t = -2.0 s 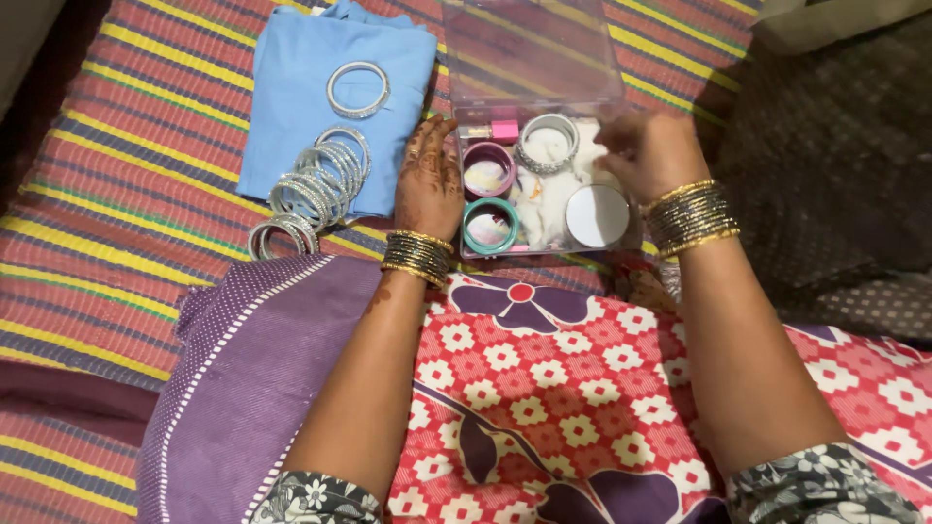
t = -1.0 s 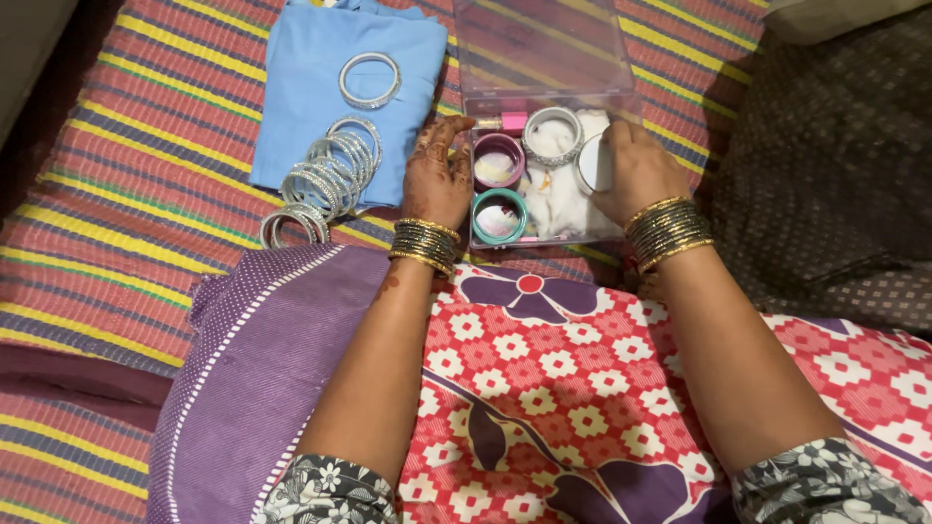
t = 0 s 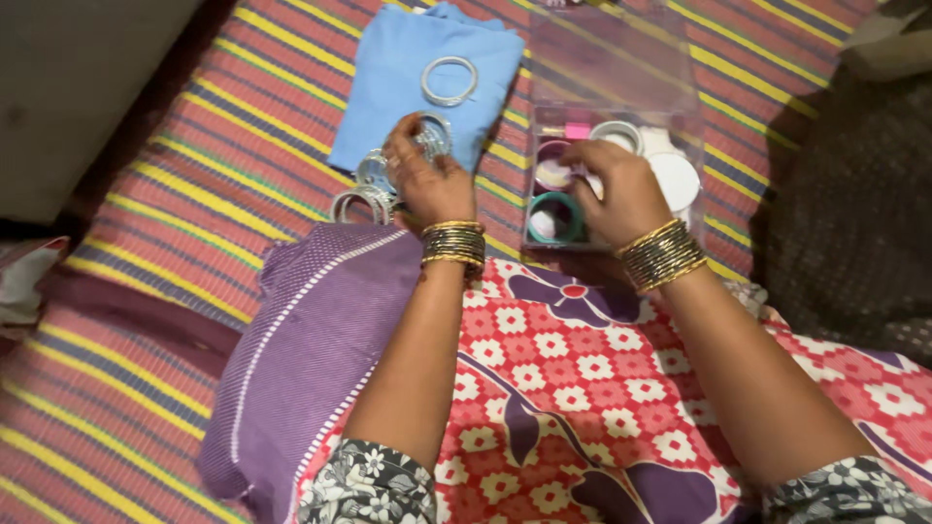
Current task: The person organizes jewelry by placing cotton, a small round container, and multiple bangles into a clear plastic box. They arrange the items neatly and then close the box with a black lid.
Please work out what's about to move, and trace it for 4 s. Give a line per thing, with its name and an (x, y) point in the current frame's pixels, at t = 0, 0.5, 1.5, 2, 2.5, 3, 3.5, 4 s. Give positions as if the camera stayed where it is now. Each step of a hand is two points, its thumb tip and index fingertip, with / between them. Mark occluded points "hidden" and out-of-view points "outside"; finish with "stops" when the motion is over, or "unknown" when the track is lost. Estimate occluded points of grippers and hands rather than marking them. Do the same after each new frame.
stack of thin silver bangles: (386, 175) (403, 163) (452, 148) (485, 143) (481, 172) (516, 219) (511, 197) (498, 178)
small set of thick silver bangles: (449, 80) (457, 80) (475, 134) (520, 115) (547, 142) (547, 147) (548, 153) (549, 159)
left hand: (436, 158)/(413, 118) (402, 171)/(350, 176) (402, 124)/(391, 130) (389, 102)/(460, 82) (399, 115)/(474, 107) (523, 263)/(537, 156) (520, 216)/(507, 120) (476, 178)/(507, 136)
right hand: (577, 181)/(566, 160) (474, 128)/(449, 82) (468, 158)/(459, 106) (515, 140)/(514, 76) (537, 153)/(542, 105) (527, 175)/(496, 155) (521, 235)/(506, 141) (543, 190)/(544, 122)

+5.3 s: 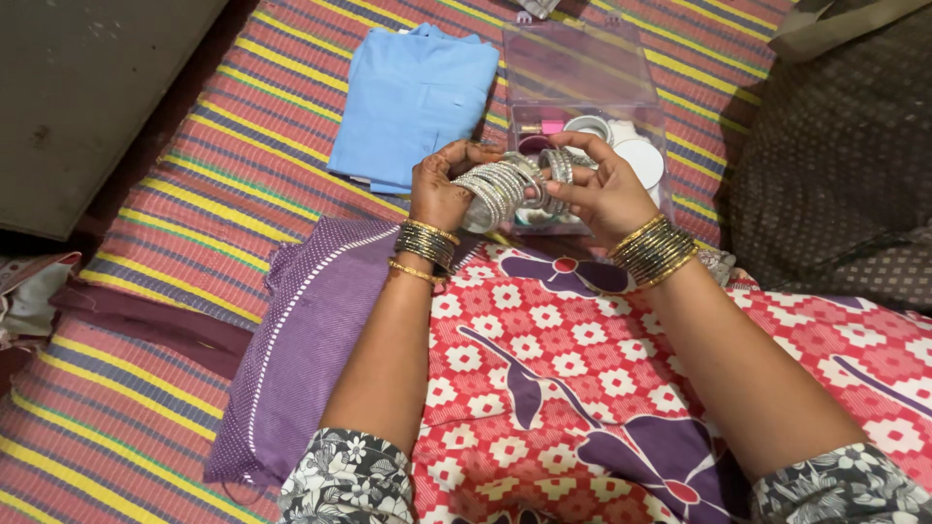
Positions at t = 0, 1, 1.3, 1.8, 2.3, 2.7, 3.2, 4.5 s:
stack of thin silver bangles: (495, 192) (485, 238) (485, 235) (478, 236) (471, 237) stops
small set of thick silver bangles: (556, 178) (568, 178) (572, 169) (560, 185) (539, 180) (577, 137) (584, 135) hidden
left hand: (489, 175)/(493, 158) (509, 273)/(486, 185) (514, 264)/(475, 177) (566, 225)/(552, 142) (556, 206)/(536, 142) (593, 164)/(564, 106) (599, 164)/(585, 144) (576, 166)/(579, 138)
right hand: (551, 185)/(553, 140) (638, 133)/(583, 125) (579, 192)/(587, 126) (576, 203)/(574, 131) (606, 174)/(612, 110) (667, 150)/(667, 97) (667, 142)/(678, 84) (693, 104)/(654, 90)

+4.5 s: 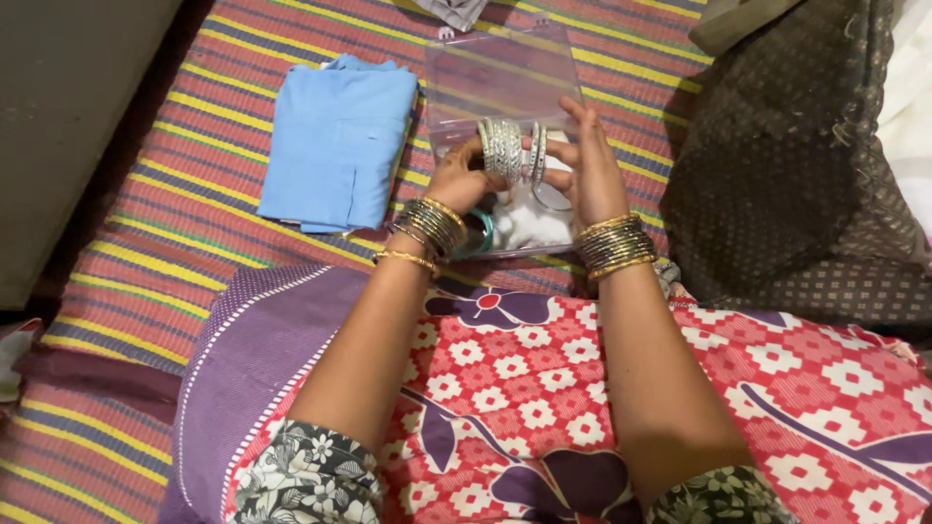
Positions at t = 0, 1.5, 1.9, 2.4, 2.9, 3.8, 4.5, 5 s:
wide studded silver bangles: (499, 148) (508, 152) (514, 148) (519, 143) (512, 135) (526, 213) (525, 175) (596, 145)
left hand: (503, 181)/(505, 151) (493, 160)/(488, 134) (508, 141)/(506, 158) (512, 139)/(514, 152) (534, 159)/(520, 148) (530, 241)/(518, 218) (538, 191)/(534, 184) (526, 213)/(513, 208)
right hand: (591, 113)/(562, 99) (530, 143)/(523, 125) (531, 142)/(528, 124) (539, 139)/(542, 119) (541, 145)/(536, 127) (551, 219)/(553, 211) (539, 170)/(530, 177) (578, 160)/(580, 145)

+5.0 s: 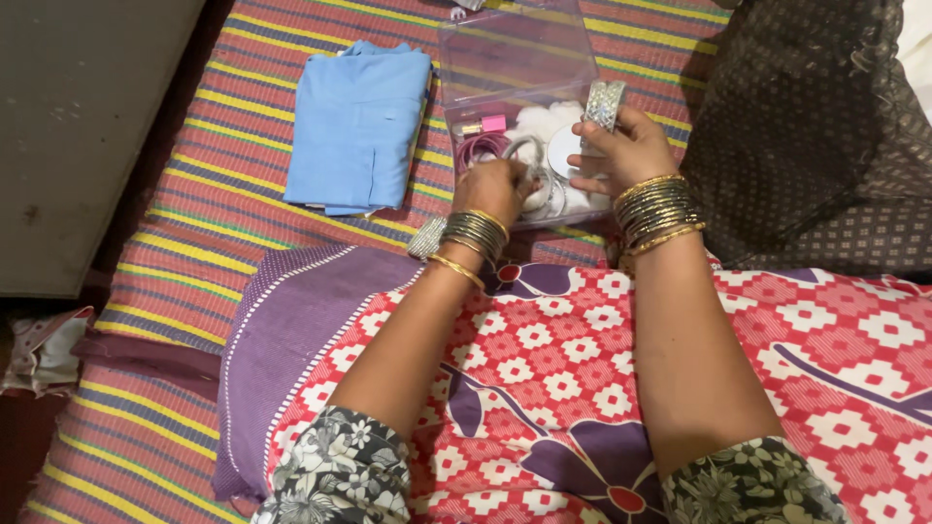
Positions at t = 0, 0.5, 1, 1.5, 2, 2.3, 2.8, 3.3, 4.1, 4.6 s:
stack of thin silver bangles: (427, 239) (427, 239) (427, 239) (427, 239) (427, 239) (427, 239) (427, 239) (427, 239) (419, 208) (426, 181)
wide studded silver bangles: (603, 106) (579, 102) (522, 117) (522, 126) (522, 130) (523, 131) (525, 135) stops
small set of thick silver bangles: (530, 175) (541, 192) (526, 197) stops
left hand: (537, 184)/(524, 181) (556, 210)/(548, 212) (469, 171)/(468, 174) (458, 179)/(458, 181) (463, 169)/(471, 164) (515, 142)/(552, 103) (521, 131)/(548, 100) (433, 201)/(421, 189) (442, 235)/(407, 154) (456, 213)/(417, 134)
right hand: (586, 125)/(588, 111) (566, 134)/(569, 119) (525, 154)/(527, 129) (523, 162)/(525, 145) (533, 154)/(530, 126) (581, 150)/(578, 118) (572, 154)/(568, 112) (465, 202)/(459, 185) (449, 220)/(443, 182) (433, 205)/(442, 131)

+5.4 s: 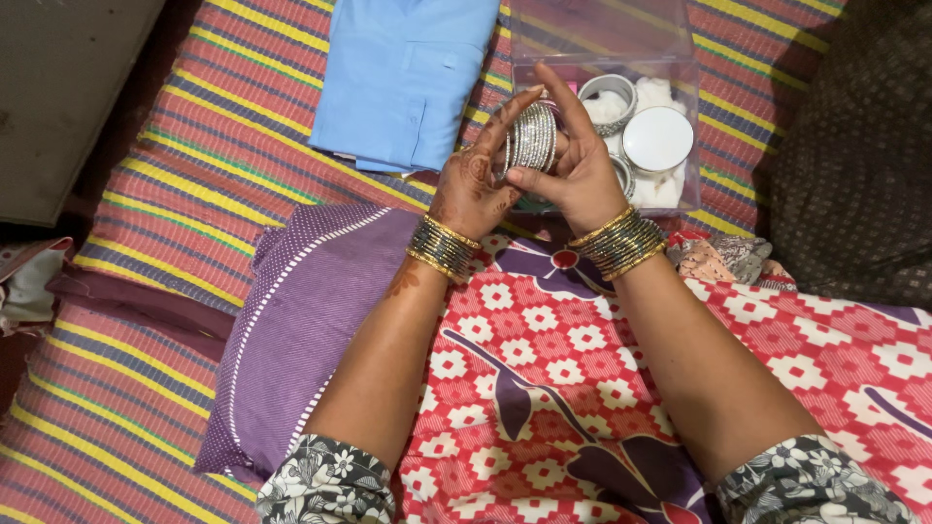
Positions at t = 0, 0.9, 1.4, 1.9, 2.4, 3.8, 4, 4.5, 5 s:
stack of thin silver bangles: (532, 140) (554, 127) (547, 128) (547, 128) (545, 128) (536, 139) (534, 138) (532, 141) (548, 143)
left hand: (528, 182)/(525, 90) (528, 152)/(516, 134) (528, 156)/(523, 144) (523, 153)/(520, 145) (526, 155)/(523, 144) (534, 159)/(527, 141) (534, 157)/(527, 139) (537, 153)/(534, 136) (519, 137)/(504, 112)
right hand: (508, 178)/(545, 66) (549, 146)/(585, 49) (535, 163)/(570, 52) (538, 164)/(570, 53) (537, 162)/(569, 53) (532, 172)/(550, 67) (534, 173)/(550, 67) (548, 169)/(548, 66) (626, 88)/(563, 61)

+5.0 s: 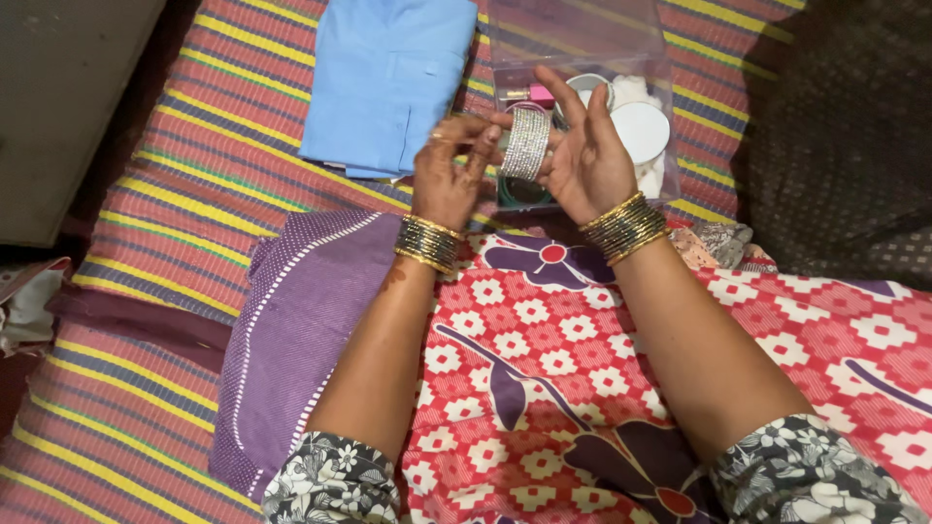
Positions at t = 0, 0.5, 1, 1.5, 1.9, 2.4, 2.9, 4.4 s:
stack of thin silver bangles: (526, 144) (562, 160) (589, 164) (577, 163) (541, 154) (546, 81) (551, 98) (543, 88)
left hand: (501, 142)/(486, 118) (565, 206)/(551, 123) (595, 208)/(580, 124) (582, 208)/(566, 125) (565, 190)/(536, 111) (575, 111)/(523, 57) (551, 137)/(533, 76) (552, 108)/(525, 62)
right hand: (599, 88)/(538, 66) (565, 183)/(553, 95) (597, 194)/(590, 102) (584, 188)/(580, 100) (645, 137)/(635, 95) (672, 140)/(668, 96) (664, 116)/(659, 72) (652, 121)/(645, 78)

